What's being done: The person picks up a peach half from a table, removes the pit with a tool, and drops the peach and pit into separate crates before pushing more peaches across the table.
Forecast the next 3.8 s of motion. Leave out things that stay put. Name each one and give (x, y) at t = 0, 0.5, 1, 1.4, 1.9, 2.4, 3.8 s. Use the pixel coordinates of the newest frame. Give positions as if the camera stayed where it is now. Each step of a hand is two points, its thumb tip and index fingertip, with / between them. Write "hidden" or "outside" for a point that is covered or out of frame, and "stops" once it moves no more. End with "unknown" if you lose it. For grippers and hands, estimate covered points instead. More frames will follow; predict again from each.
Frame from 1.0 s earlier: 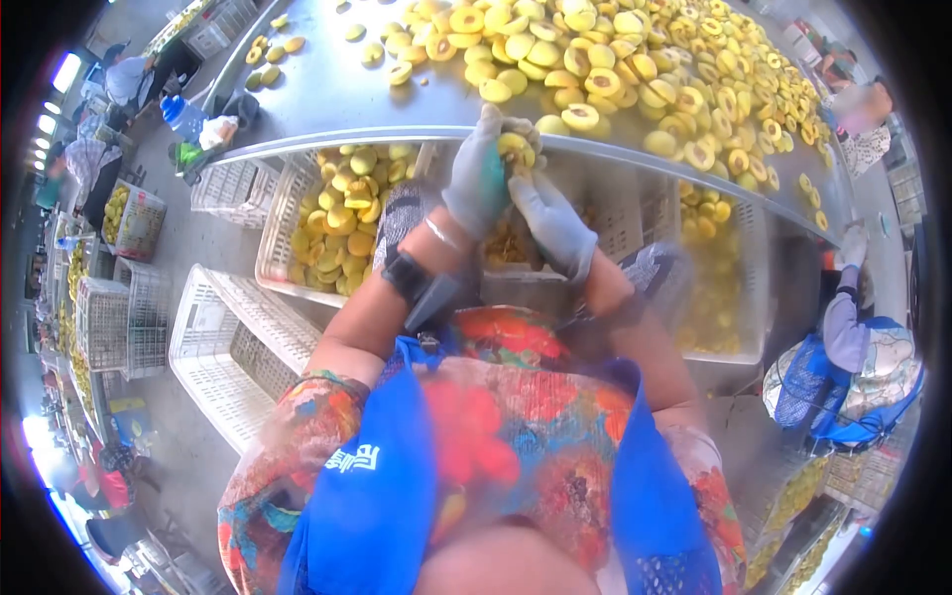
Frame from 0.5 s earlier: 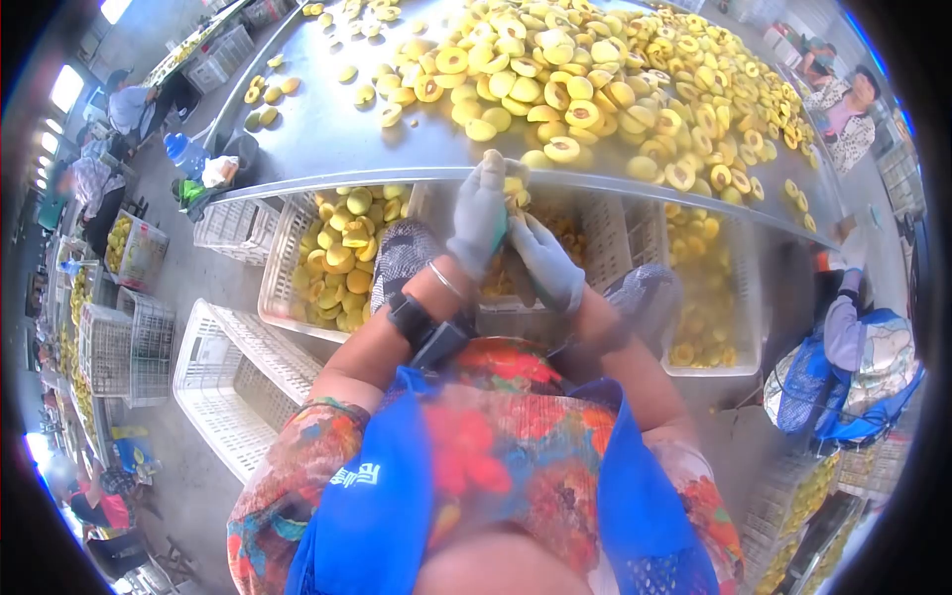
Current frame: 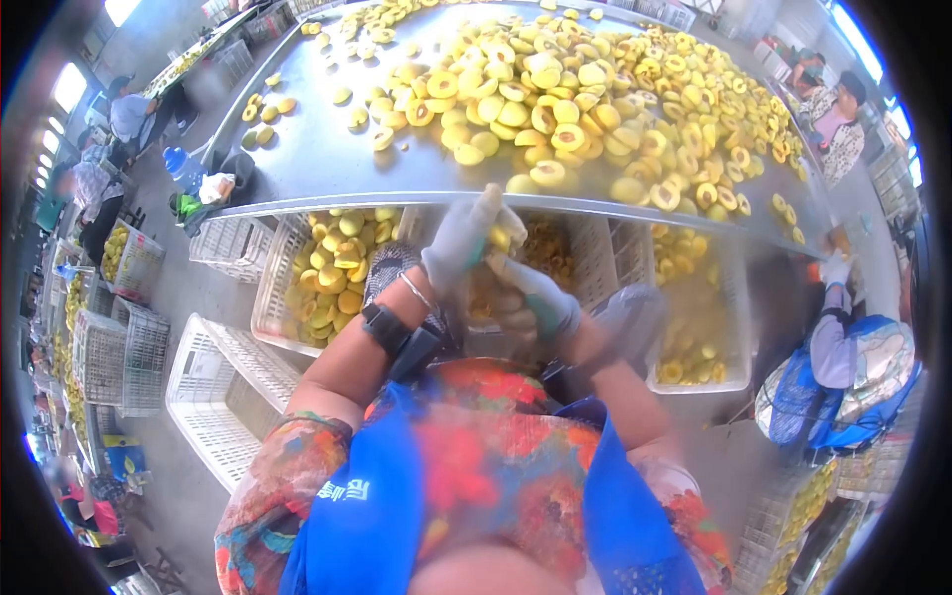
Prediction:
yellow peach half: (469, 153) (469, 153) (469, 153) (469, 153) (458, 145) (483, 182) (486, 219)
small metal pitting tool: (492, 254) (487, 267) hidden hidden hidden (505, 204) (501, 238)
left hand: (490, 186)/(512, 233) (456, 184)/(488, 214) (363, 180)/(358, 181) (467, 147)/(452, 146) (462, 144)/(463, 136) (463, 164)/(489, 159) (451, 175)/(497, 203)
right hand: (502, 254)/(490, 281) (503, 259)/(490, 281) (507, 257)/(496, 271) (509, 270)/(512, 265) (505, 319)/(509, 316) (506, 218)/(497, 221) (488, 246)/(478, 243)

